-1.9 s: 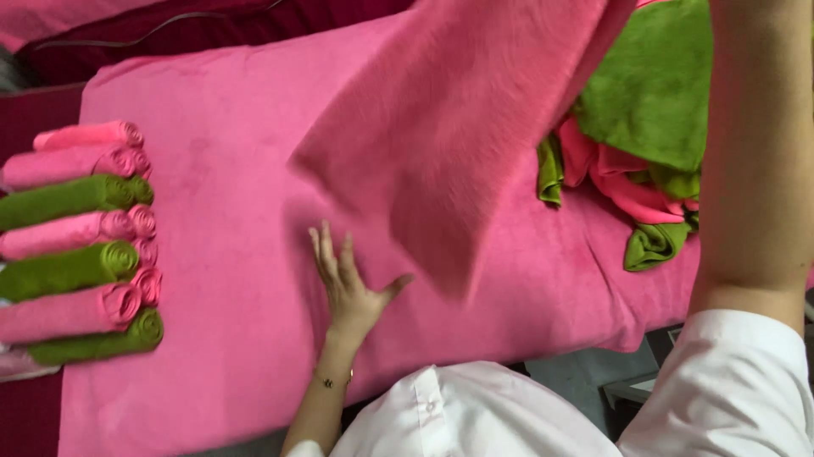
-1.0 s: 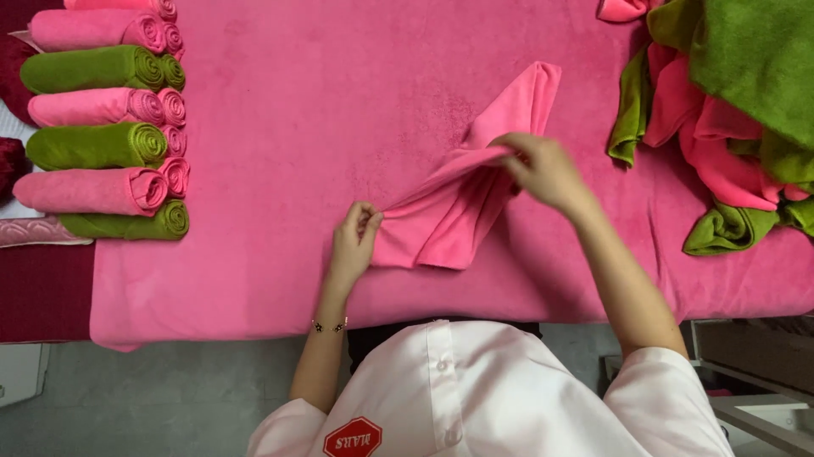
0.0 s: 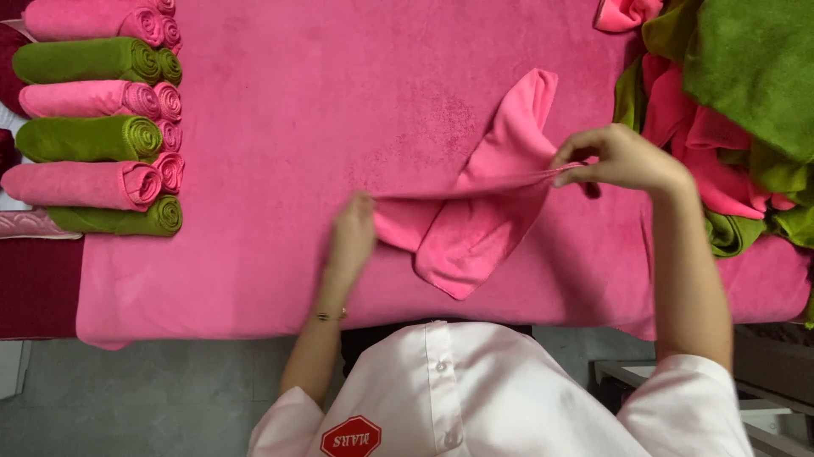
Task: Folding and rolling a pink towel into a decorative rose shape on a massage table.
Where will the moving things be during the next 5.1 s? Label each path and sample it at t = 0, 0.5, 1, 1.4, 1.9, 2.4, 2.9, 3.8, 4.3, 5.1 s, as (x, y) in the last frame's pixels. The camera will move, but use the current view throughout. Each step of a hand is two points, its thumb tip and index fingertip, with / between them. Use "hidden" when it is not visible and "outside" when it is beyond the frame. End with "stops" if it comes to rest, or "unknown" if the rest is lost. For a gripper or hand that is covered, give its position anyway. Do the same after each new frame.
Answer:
pink towel: (483, 197) (433, 223) (333, 213) (391, 231) (414, 152) (408, 150) (447, 182) (441, 142) (444, 133) (430, 134)
left hand: (368, 208)/(374, 203) (269, 175)/(255, 177) (51, 172)/(54, 183) (158, 257)/(161, 255) (291, 257)/(291, 260) (292, 253)/(296, 248) (328, 294)/(316, 280) (347, 187)/(347, 177) (380, 143)/(372, 138) (341, 194)/(335, 191)
right hand: (554, 185)/(551, 178) (577, 191)/(587, 140) (499, 242)/(497, 205) (563, 70)/(554, 67) (452, 197)/(452, 177) (423, 264)/(424, 256) (590, 326)/(600, 273) (536, 179)/(537, 175) (501, 139)/(520, 144) (486, 169)/(505, 157)

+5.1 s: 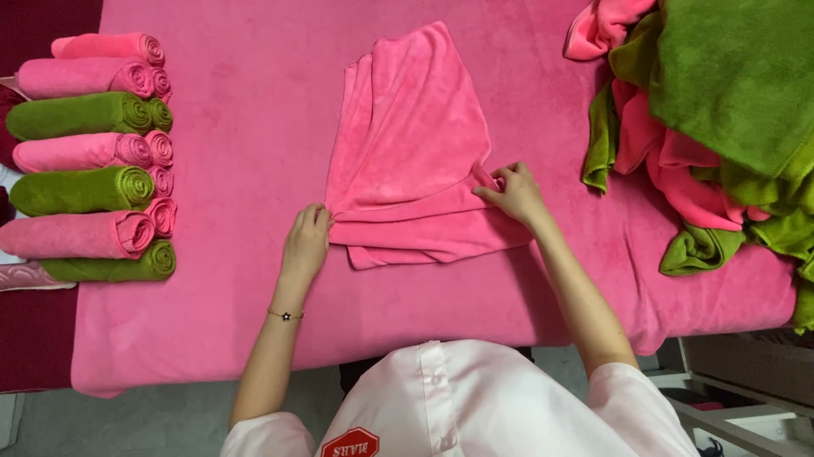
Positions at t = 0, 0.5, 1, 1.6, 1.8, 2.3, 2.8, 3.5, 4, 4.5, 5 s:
pink towel: (417, 159) (422, 158) (421, 158) (455, 363) (430, 203) (397, 44) (411, 128) (414, 169) (417, 167) (417, 147) (420, 135)
left hand: (333, 222)/(328, 219) (346, 230)/(349, 226) (337, 227)/(344, 223) (246, 374)/(277, 370) (242, 128)/(249, 126) (274, 151)/(285, 138) (332, 290)/(346, 280) (329, 346)/(350, 337) (323, 269)/(317, 258) (341, 54)/(332, 67) outside
right hand: (474, 190)/(492, 176) (503, 202)/(516, 172) (500, 190)/(502, 185) (654, 290)/(633, 286) (632, 72)/(619, 73) (586, 106)/(571, 97) (522, 264)/(517, 265) (532, 331)/(525, 322) (535, 233)/(539, 213) (449, 21)/(469, 38) outside

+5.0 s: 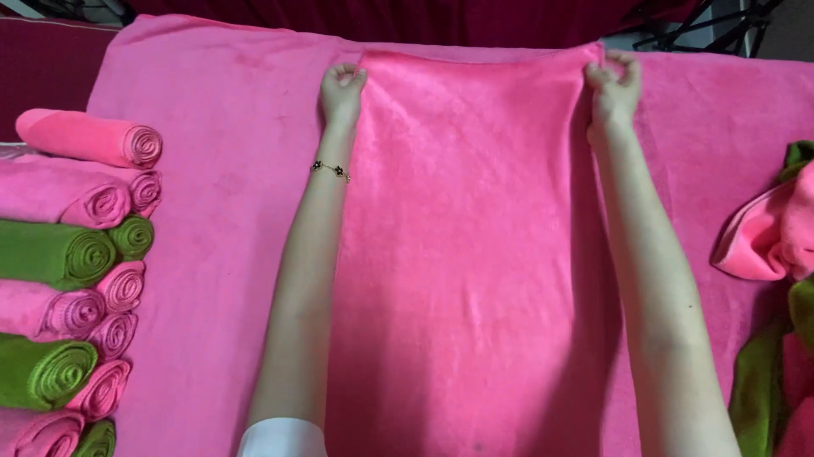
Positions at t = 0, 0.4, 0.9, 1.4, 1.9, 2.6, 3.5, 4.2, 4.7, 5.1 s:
pink towel: (468, 254) (463, 279) (463, 279) (463, 279) (463, 279) (463, 279) (463, 279) (453, 292) (456, 256) (453, 273)
left hand: (366, 70)/(357, 67) (416, 111)/(404, 88) (399, 118)/(383, 83) (388, 291)/(361, 257) (389, 372)/(370, 337) outside outside outside outside outside
right hand: (587, 71)/(606, 59) (513, 108)/(528, 97) (547, 123)/(571, 85) (571, 285)/(605, 259) (544, 380)/(569, 346) outside outside outside (330, 315)/(334, 310) (317, 312)/(326, 307)

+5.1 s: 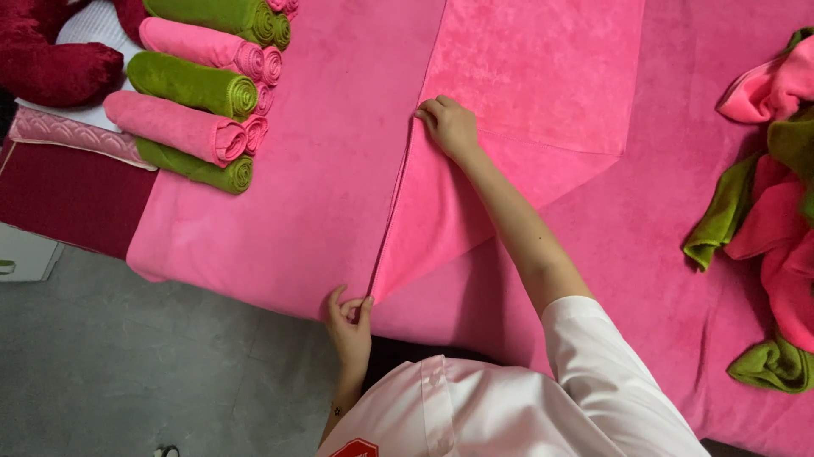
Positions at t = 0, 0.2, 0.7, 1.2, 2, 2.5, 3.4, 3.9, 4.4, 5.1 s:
pink towel: (515, 114) (516, 108) (515, 116) (515, 116) (515, 116) (515, 116) (515, 116) (510, 124) (502, 139) (493, 167)
left hand: (372, 297)/(346, 286) (373, 297)/(353, 290) (435, 259)/(418, 232) (423, 271)/(397, 235) (399, 259)/(375, 230) (475, 164)/(434, 131) (440, 286)/(432, 252) (361, 304)/(363, 296) (302, 293)/(308, 288) (266, 306)/(268, 299)
right hand: (416, 111)/(421, 111) (411, 113)/(417, 112) (479, 172)/(490, 146) (590, 155)/(617, 131) (586, 173)/(606, 148) (593, 171)/(612, 150) (595, 181)/(610, 154) (609, 166)/(606, 166) (597, 199)/(593, 198) (569, 267)/(554, 260)

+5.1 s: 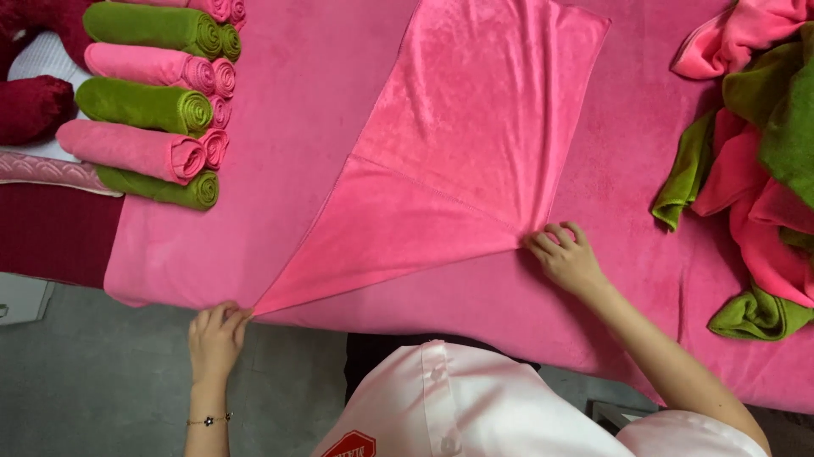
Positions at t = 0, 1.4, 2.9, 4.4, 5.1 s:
pink towel: (452, 152) (462, 161) (461, 152) (468, 157) (473, 170)
left hand: (247, 318)/(249, 311) (418, 172)/(386, 143) (394, 96)/(378, 102) (395, 69)/(386, 78) outside/(426, 1)
right hand: (540, 242)/(525, 237) (601, 17)/(617, 9) (607, 25)/(621, 33) (600, 21)/(616, 6) (586, 40)/(604, 23)

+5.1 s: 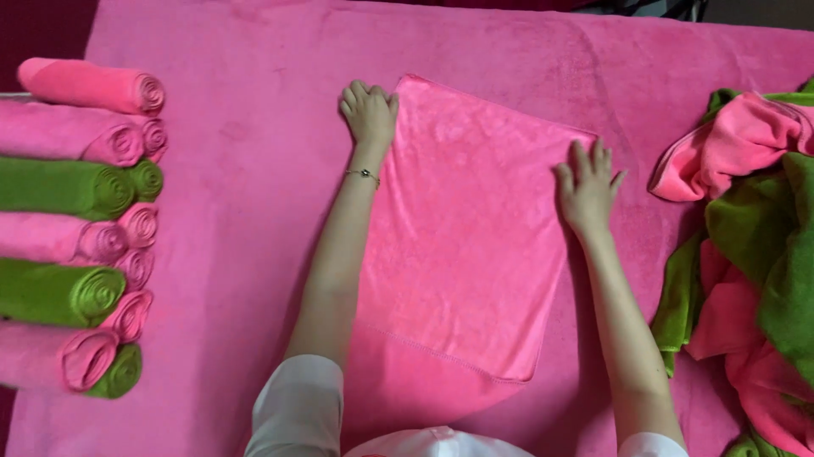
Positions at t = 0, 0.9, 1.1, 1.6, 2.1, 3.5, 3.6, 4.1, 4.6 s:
pink towel: (445, 273) (426, 267) (426, 267) (426, 267) (426, 267) (426, 267) (426, 267) (414, 285) (393, 270)
left hand: (397, 95)/(382, 100) (466, 201)/(457, 161) (420, 188)/(397, 146) (415, 284)/(399, 240) (416, 374)/(390, 331) (482, 430)/(462, 378) (483, 424)/(467, 377) (502, 388)/(493, 376) (445, 377)/(444, 375)
right hand: (558, 161)/(574, 139) (473, 198)/(487, 167) (521, 206)/(551, 181) (472, 302)/(499, 269) (427, 380)/(435, 344) (496, 369)/(491, 340) (533, 343)/(531, 318) (582, 155)/(590, 153) (558, 94)/(571, 100)

